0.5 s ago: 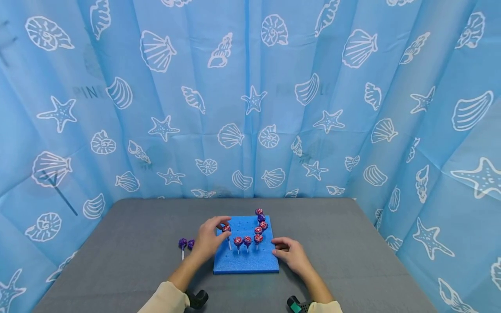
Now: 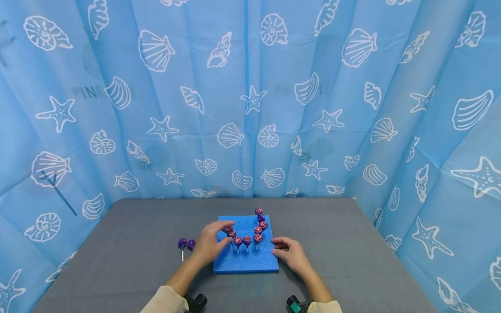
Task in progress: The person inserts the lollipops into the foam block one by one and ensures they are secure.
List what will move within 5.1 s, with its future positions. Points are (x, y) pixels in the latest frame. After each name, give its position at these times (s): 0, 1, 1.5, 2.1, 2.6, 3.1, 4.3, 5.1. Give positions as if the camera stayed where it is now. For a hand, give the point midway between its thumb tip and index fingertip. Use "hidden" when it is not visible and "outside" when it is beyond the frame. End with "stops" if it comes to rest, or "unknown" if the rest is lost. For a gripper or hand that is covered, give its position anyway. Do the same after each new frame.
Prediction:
left hand: (239, 231) (236, 240) (236, 239) (235, 239) (234, 239) (228, 241) (210, 243) (204, 243)

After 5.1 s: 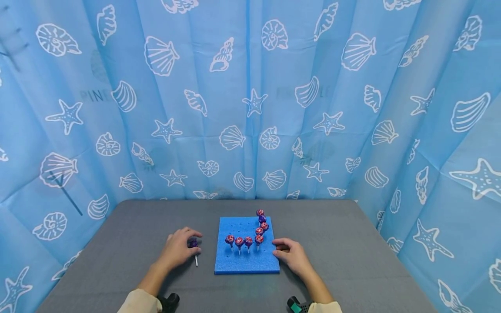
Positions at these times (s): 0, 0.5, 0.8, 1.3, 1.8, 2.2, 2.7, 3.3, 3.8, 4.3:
purple and red wrapped lollipop: (193, 245) (194, 244) (196, 242) (201, 234) (210, 228) (217, 224) (218, 224) (222, 226) (224, 227) (227, 229)
left hand: (206, 244) (207, 243) (207, 241) (210, 230) (218, 224) (223, 219) (224, 219) (228, 220) (229, 220) (231, 222)

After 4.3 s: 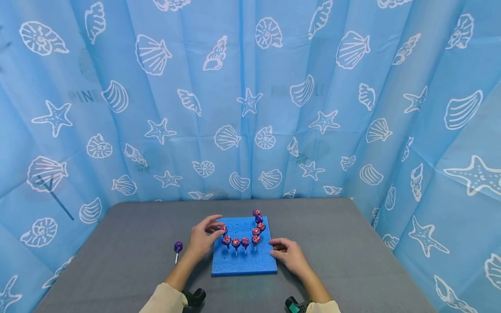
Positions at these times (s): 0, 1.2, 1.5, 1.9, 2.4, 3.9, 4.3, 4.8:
purple and red wrapped lollipop: (178, 249) (178, 249) (178, 249) (178, 249) (178, 249) (178, 247) (181, 245) (188, 235)
left hand: (228, 223) (212, 227) (204, 229) (195, 232) (187, 237) (182, 245) (186, 242) (194, 231)

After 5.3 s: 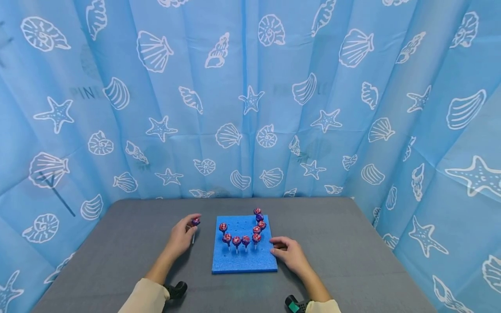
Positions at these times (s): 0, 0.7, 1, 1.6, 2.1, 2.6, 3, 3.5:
purple and red wrapped lollipop: (196, 223) (201, 216) (206, 215) (214, 212) (219, 211) (224, 210) (227, 213) (227, 215)
left hand: (202, 221) (207, 214) (211, 213) (220, 209) (225, 210) (230, 208) (232, 210) (233, 212)

